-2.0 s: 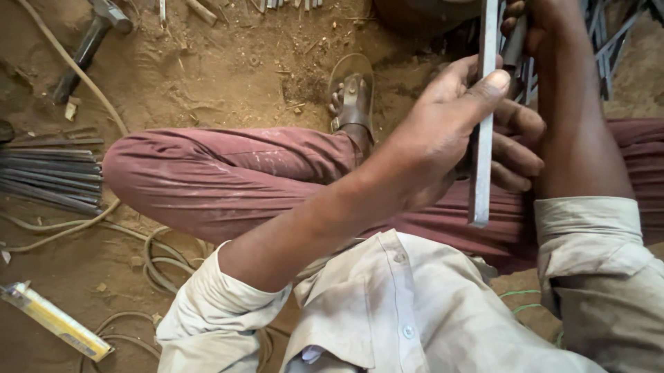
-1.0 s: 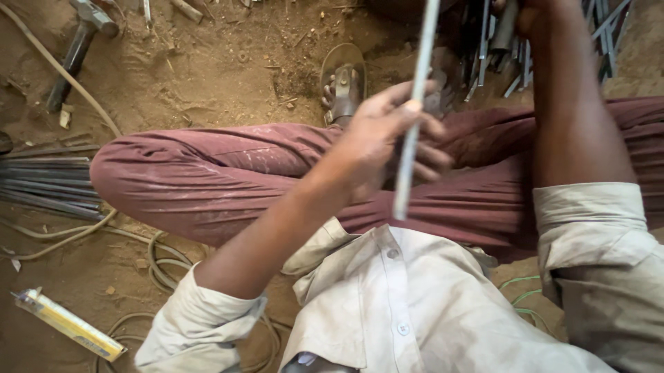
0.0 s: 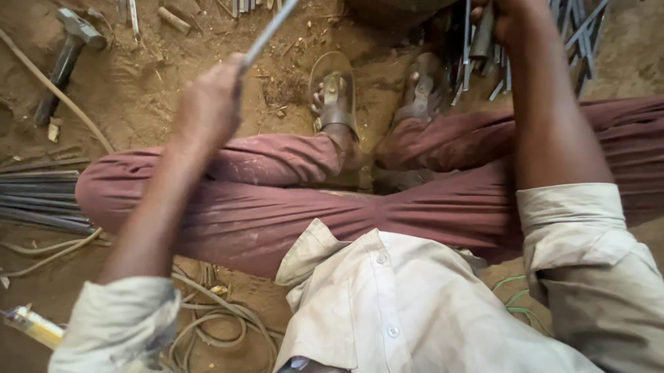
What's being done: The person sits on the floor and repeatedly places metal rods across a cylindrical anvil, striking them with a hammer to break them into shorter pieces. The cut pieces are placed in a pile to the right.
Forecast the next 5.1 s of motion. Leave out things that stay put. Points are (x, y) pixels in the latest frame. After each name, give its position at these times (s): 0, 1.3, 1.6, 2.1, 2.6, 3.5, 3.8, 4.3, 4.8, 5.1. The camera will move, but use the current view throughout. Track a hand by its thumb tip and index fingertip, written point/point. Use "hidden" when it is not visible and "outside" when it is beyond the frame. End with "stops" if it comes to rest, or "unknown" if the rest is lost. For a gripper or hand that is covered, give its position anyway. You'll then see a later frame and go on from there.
square steel rod: (268, 33) (312, 10) (357, 28) (433, 13) (462, 13) (453, 25) (452, 27) (451, 22) (459, 19) (461, 30)
hammer with steel pipe handle and rusty head: hidden outside outside outside (497, 1) (495, 18) (493, 20) stops
left hand: (241, 77)/(243, 66) (258, 97)/(263, 93) (336, 95)/(342, 81) (437, 38)/(438, 28) outside/(482, 1) outside (472, 14)/(466, 13) (469, 14)/(456, 13) (462, 7)/(469, 9) outside

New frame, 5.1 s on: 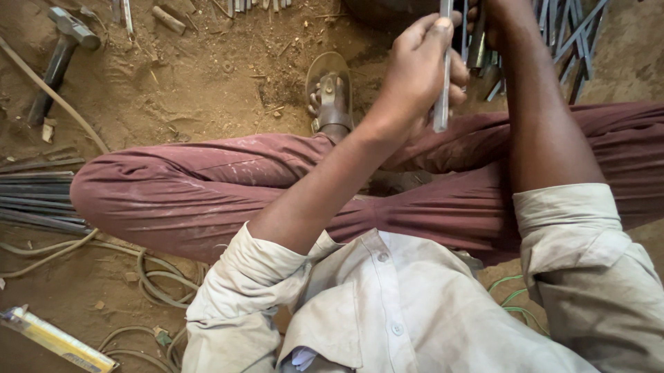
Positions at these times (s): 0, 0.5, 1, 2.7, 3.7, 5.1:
square steel rod: (444, 47) (449, 50) (449, 48) (277, 7) outside outside
hammer with steel pipe handle and rusty head: (478, 31) (478, 30) (478, 29) outside outside outside
left hand: (442, 19)/(458, 15) (463, 23)/(462, 33) (472, 27)/(459, 39) (198, 82)/(197, 89) (262, 28)/(264, 38) (436, 4)/(449, 4)
right hand: outside outside outside outside outside outside/(474, 10)

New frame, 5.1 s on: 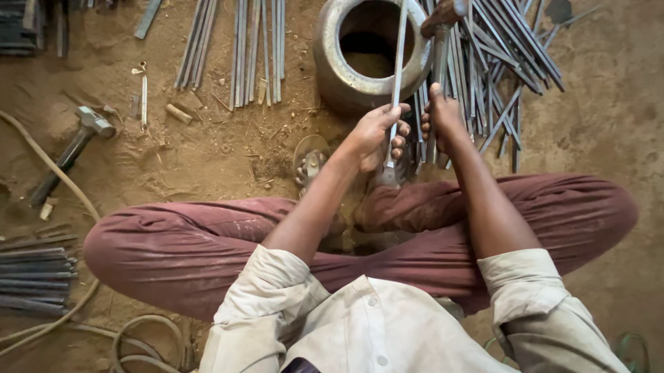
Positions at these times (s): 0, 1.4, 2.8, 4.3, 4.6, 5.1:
square steel rod: hidden hidden (279, 9) (379, 33) (385, 22) (416, 61)
hammer with steel pipe handle and rusty head: (440, 67) (426, 70) (428, 86) (435, 75) (544, 48) (546, 44)
left hand: (398, 108)/(408, 107) (443, 103)/(448, 96) (294, 92)/(293, 99) (403, 142)/(394, 140) (447, 132)/(447, 130) (308, 112)/(305, 113)
right hand: (435, 84)/(427, 108) (406, 98)/(405, 109) (409, 108)/(408, 120) (430, 80)/(424, 96) (534, 59)/(519, 72) (544, 49)/(524, 64)

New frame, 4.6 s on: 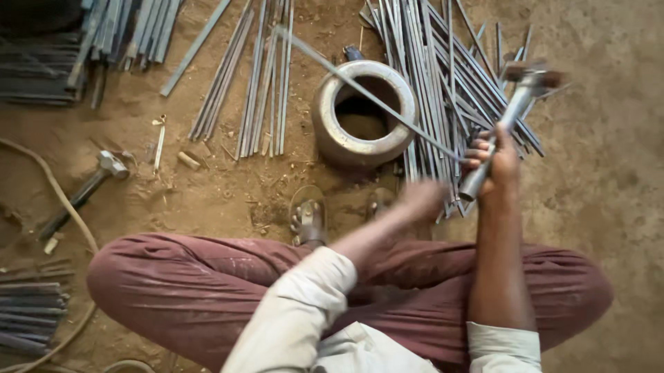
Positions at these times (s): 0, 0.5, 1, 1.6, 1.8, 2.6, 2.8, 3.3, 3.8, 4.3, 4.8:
square steel rod: (371, 96) (399, 127) (316, 137) (278, 154) (284, 146) (289, 139) (289, 139) (280, 144) (289, 145) (318, 145) (348, 157)
hammer with steel pipe handle and rusty head: (508, 119) (511, 116) (482, 107) (553, 88) (429, 110) (487, 73) (468, 75) (522, 73) (435, 98) (413, 121) (402, 126)
left hand: (431, 190)/(431, 188) (303, 170)/(301, 170) (222, 190)/(225, 188) (195, 196)/(194, 195) (191, 201)/(195, 198) (207, 189)/(198, 200) (212, 191)/(203, 202) (211, 188)/(202, 193) (215, 183)/(208, 188) (268, 195)/(265, 205) (335, 196)/(336, 189)
right hand: (502, 128)/(489, 139) (510, 119)/(494, 132) (477, 112)/(467, 124) (487, 100)/(489, 101) (422, 131)/(429, 133) (447, 90)/(456, 92) (440, 96)/(448, 99) (462, 81)/(467, 84) (415, 124)/(421, 130) (409, 145)/(417, 149) (394, 148)/(402, 152)

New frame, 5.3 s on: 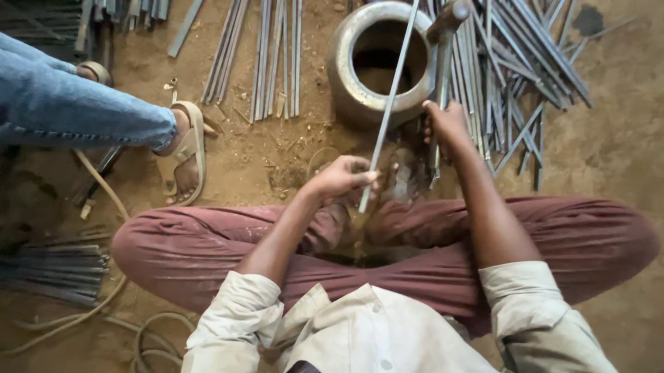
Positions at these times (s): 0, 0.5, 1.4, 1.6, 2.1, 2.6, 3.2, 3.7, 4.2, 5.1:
square steel rod: (391, 102) (388, 124) (411, 110) (411, 112) (410, 116) (407, 118) (405, 123) (400, 125) (400, 128) (343, 117)
hammer with steel pipe handle and rusty head: (443, 78) (440, 97) (440, 95) (441, 93) (440, 93) (441, 96) (442, 100) (444, 103) (443, 105) (439, 99)
left hand: (373, 176)/(375, 177) (381, 169)/(390, 156) (409, 140)/(421, 136) (408, 142)/(423, 136) (407, 146)/(422, 133) (407, 151)/(411, 134) (402, 145)/(412, 128) (391, 135)/(411, 116) (396, 143)/(407, 126) (314, 170)/(314, 169)

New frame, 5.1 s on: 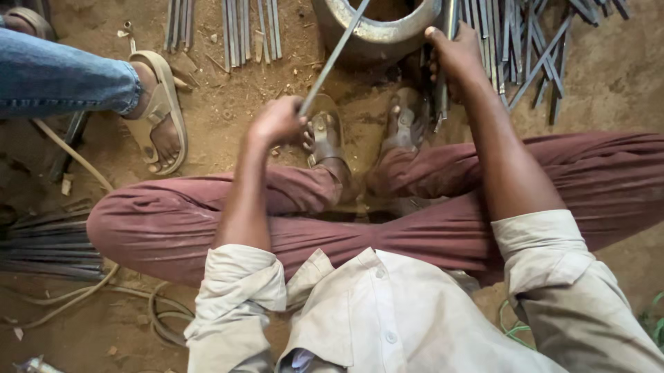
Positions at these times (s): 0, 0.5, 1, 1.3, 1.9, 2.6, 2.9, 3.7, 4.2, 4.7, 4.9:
square steel rod: (334, 57) (319, 49) (312, 47) (316, 46) (320, 32) (350, 30) (379, 36) (325, 13) (323, 8) (383, 1) (382, 23)
hammer with steel pipe handle and rusty head: (449, 26) outside outside outside outside outside outside outside outside outside outside
left hand: (304, 124)/(305, 122) (290, 95)/(283, 98) (278, 85)/(272, 97) (278, 93)/(271, 102) (270, 92)/(263, 104) (330, 94)/(335, 96) (363, 83)/(376, 82) (251, 91)/(249, 93) (255, 94)/(252, 94) (350, 91)/(351, 81) (357, 93)/(356, 89)
right hand: (430, 31)/(437, 35) outside (430, 7)/(442, 18) outside outside/(451, 5) (452, 21)/(462, 21) (453, 17)/(461, 20) outside outside/(453, 1) (443, 22)/(452, 29) (443, 26)/(452, 34)

